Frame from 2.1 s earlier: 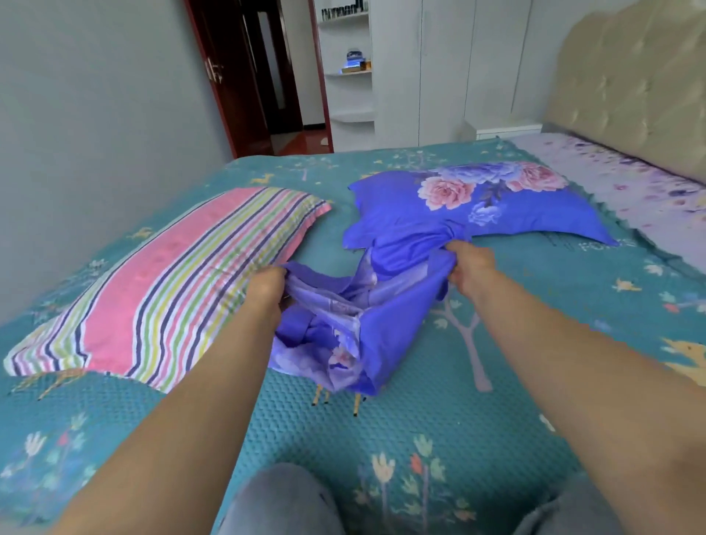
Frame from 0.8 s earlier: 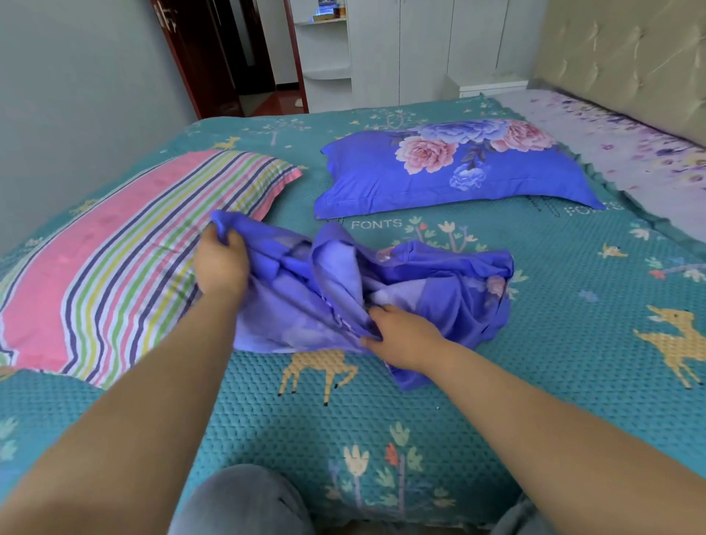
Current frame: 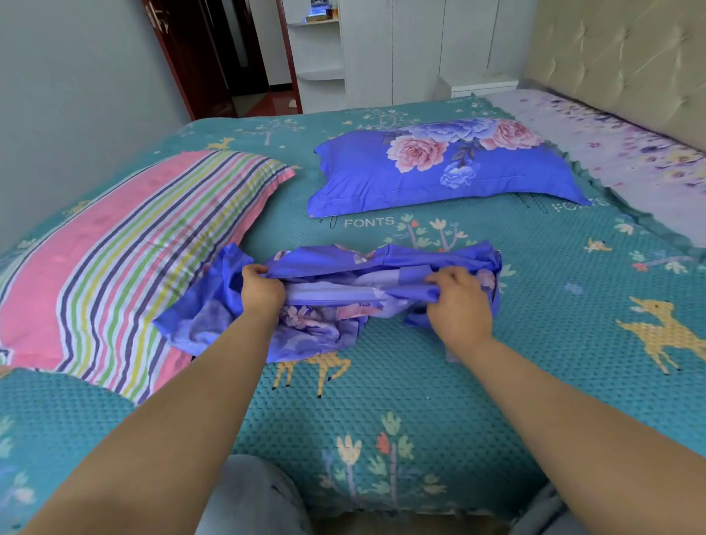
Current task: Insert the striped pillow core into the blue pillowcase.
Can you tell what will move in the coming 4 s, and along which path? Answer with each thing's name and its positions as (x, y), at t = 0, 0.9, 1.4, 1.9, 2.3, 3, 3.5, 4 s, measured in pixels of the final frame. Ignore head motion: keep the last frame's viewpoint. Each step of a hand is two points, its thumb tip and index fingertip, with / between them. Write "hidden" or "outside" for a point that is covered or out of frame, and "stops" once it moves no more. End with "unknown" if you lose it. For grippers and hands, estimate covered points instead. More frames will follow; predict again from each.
blue floral pillowcase: (347, 292) (374, 290) (373, 289) (283, 309) stops
pink striped pillow core: (138, 265) (114, 251) (46, 256) (148, 82) (630, 157) (568, 280) (535, 275) (502, 274)
left hand: (266, 286)/(266, 271) (167, 285)/(112, 250) (68, 206)/(71, 190) (157, 66)/(122, 48) (451, 169)/(448, 142) (418, 405)/(428, 307) (402, 321)/(410, 280) (391, 290)/(395, 260)
right hand: (437, 296)/(434, 275) (274, 276)/(280, 282) (252, 268)/(260, 270) (290, 198)/(327, 54) (534, 230)/(576, 133) (414, 278)/(427, 235) (411, 273)/(427, 259) (385, 222)/(409, 199)

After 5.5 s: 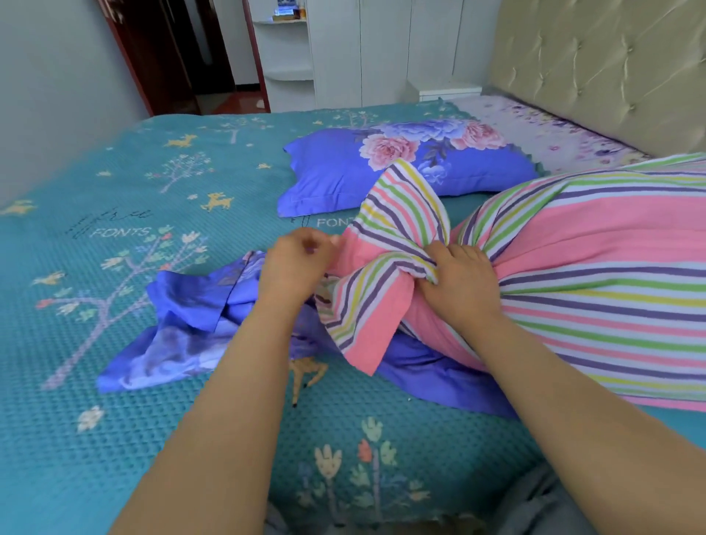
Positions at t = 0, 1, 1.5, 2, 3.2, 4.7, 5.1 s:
blue floral pillowcase: (221, 314) (249, 328) (257, 302) (254, 307) (295, 276) (328, 331) (339, 325)
pink striped pillow core: (552, 276) (544, 278) (549, 274) (558, 265) (549, 268) (596, 281) (599, 286)
left hand: (340, 241)/(331, 248) (290, 253)/(287, 261) (272, 221)/(279, 229) (307, 204)/(298, 206) (330, 306)/(321, 314) (370, 151)/(358, 152) (402, 180)/(399, 202)
right hand: (419, 276)/(430, 259) (421, 313)/(405, 294) (413, 317)/(398, 276) (413, 317)/(386, 288) (411, 227)/(452, 196) (413, 288)/(430, 195) (387, 305)/(380, 298)

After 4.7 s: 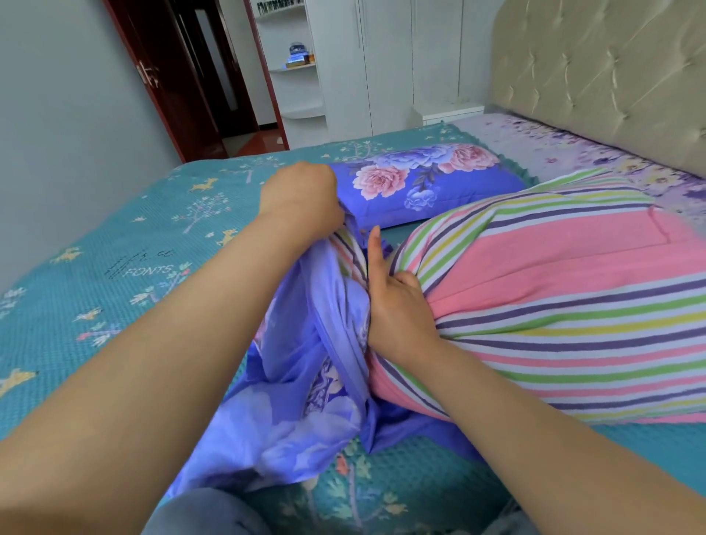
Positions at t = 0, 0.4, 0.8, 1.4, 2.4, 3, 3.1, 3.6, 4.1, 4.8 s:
blue floral pillowcase: (309, 353) (321, 347) (291, 364) (306, 341) (282, 321) (273, 322) (276, 319) (240, 308) (240, 341) (265, 342)
pink striped pillow core: (529, 298) (541, 301) (490, 313) (486, 309) (468, 322) (456, 297) (448, 298) (425, 296) (432, 289) (421, 310)
left hand: (325, 196)/(316, 198) (360, 216)/(357, 236) (306, 295)/(312, 261) (254, 329)/(233, 346) (331, 421)/(309, 328) (222, 305)/(218, 288) (248, 306)/(235, 302) (273, 319)/(278, 325) (306, 307)/(310, 314) (243, 330)/(236, 340)
right hand: (373, 311)/(376, 230) (350, 327)/(348, 321) (315, 304)/(344, 299) (376, 242)/(377, 264) (339, 283)/(354, 265) (383, 355)/(347, 310) (369, 359)/(339, 317) (333, 339)/(304, 303) (327, 319)/(315, 302) (274, 332)/(298, 287)

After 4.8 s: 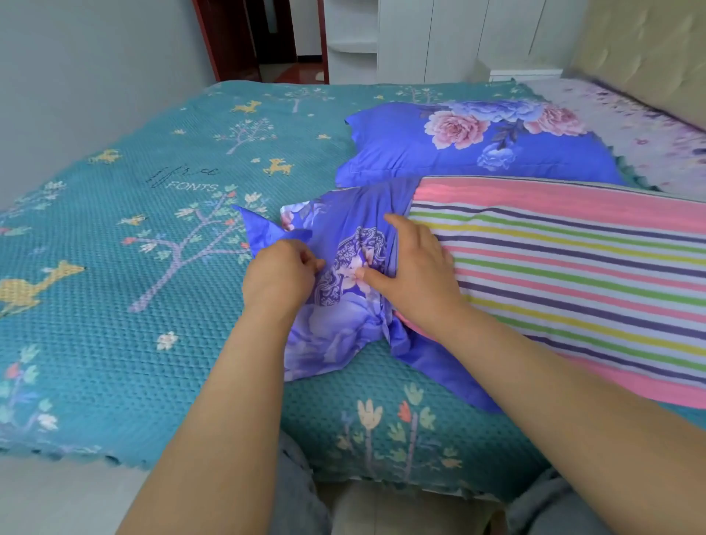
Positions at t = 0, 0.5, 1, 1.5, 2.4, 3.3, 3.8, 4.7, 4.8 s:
blue floral pillowcase: (342, 276) (329, 280) (355, 254) (341, 270) (356, 245) (335, 268) (352, 254) (321, 263) (325, 267)
pink striped pillow core: (535, 270) (510, 264) (508, 255) (508, 263) (512, 261) (480, 244) (484, 257) (510, 265) (510, 265)
left hand: (319, 260)/(311, 268) (305, 217)/(301, 223) (341, 207)/(315, 217) (301, 217)/(300, 228) (302, 245)/(302, 267) (286, 255)/(284, 258) (289, 261)/(300, 268) (322, 334)/(328, 332) (342, 336)/(346, 334)
right hand: (358, 267)/(386, 224) (326, 260)/(347, 248) (417, 195)/(420, 209) (357, 242)/(359, 209) (414, 194)/(412, 197) (284, 199)/(303, 197) (350, 185)/(364, 171) (339, 290)/(344, 260) (345, 291)/(350, 270)

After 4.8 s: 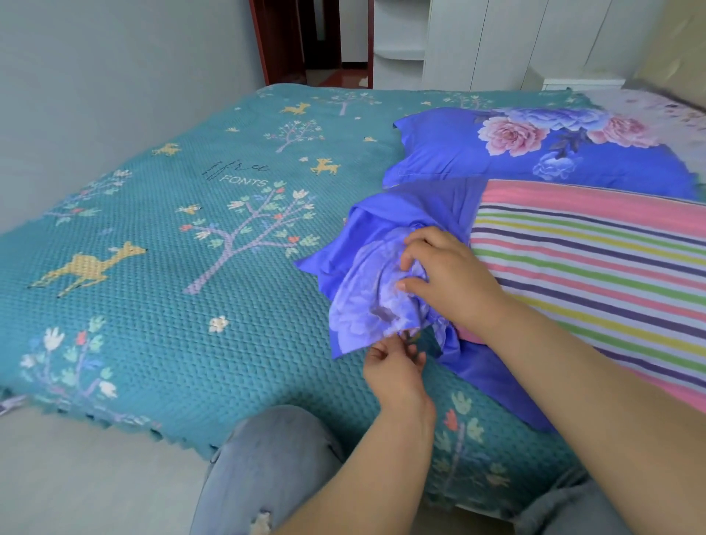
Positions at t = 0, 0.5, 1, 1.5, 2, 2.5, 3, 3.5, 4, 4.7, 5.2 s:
blue floral pillowcase: (381, 265) (404, 264) (404, 264) (415, 266) (398, 268) (407, 260) (425, 244) (443, 292) (442, 294) (428, 303) (428, 306)
pink striped pillow core: (568, 276) (568, 276) (568, 276) (601, 286) (584, 286) (600, 290) (650, 290) (703, 296) (664, 289) (662, 282) (693, 281)
left hand: (391, 336)/(397, 334) (370, 328)/(385, 325) (367, 207)/(362, 225) (404, 244)/(390, 214) (366, 259)/(346, 290) (369, 244)/(359, 261) (369, 192)/(362, 205) (343, 251)/(339, 269) (397, 239)/(390, 204) (403, 204)/(385, 195) (382, 199)/(384, 205)
right hand: (400, 291)/(406, 270) (459, 254)/(469, 253) (445, 281)/(447, 278) (420, 242)/(456, 234) (441, 233)/(452, 241) (481, 236)/(477, 232) (428, 312)/(460, 312) (560, 309)/(587, 327) (477, 219)/(511, 223) (482, 290)/(487, 294) (479, 195)/(521, 224)

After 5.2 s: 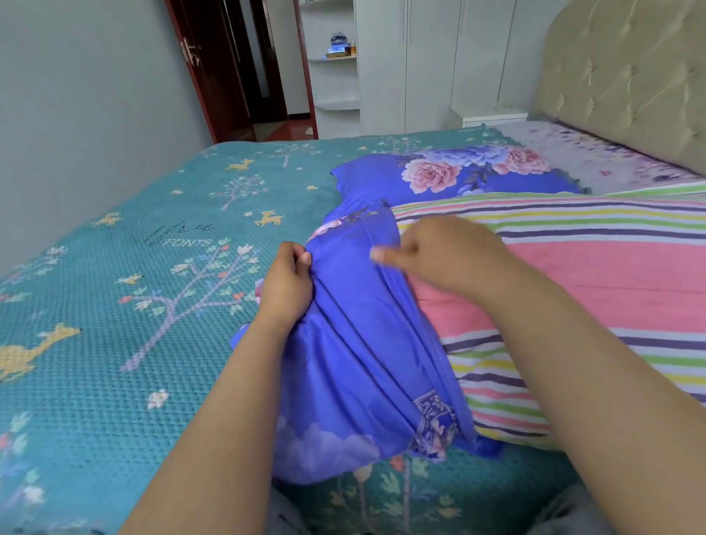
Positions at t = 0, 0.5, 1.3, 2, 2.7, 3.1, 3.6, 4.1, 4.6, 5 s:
blue floral pillowcase: (359, 347) (334, 367) (344, 375) (331, 367) (322, 359) (329, 365) (331, 374) (379, 343) (432, 346) (435, 367)
pink striped pillow core: (552, 298) (549, 327) (616, 341) (596, 330) (581, 327) (563, 316) (545, 312) (484, 164) (377, 211) (377, 211)
left hand: (302, 254)/(305, 259) (283, 227)/(289, 240) (358, 204)/(355, 226) (302, 231)/(314, 241) (261, 220)/(256, 239) (336, 199)/(329, 213) (311, 259)/(314, 279) (288, 278)/(280, 283) (322, 309)/(315, 334) (367, 368)/(350, 363)
right hand: (369, 248)/(412, 267) (381, 231)/(407, 250) (424, 214)/(450, 201) (427, 181)/(436, 216) (380, 198)/(405, 178) (344, 307)/(370, 228) (432, 288)/(433, 289) (351, 142)/(356, 151) (358, 346)/(344, 310) (390, 352)/(390, 350)

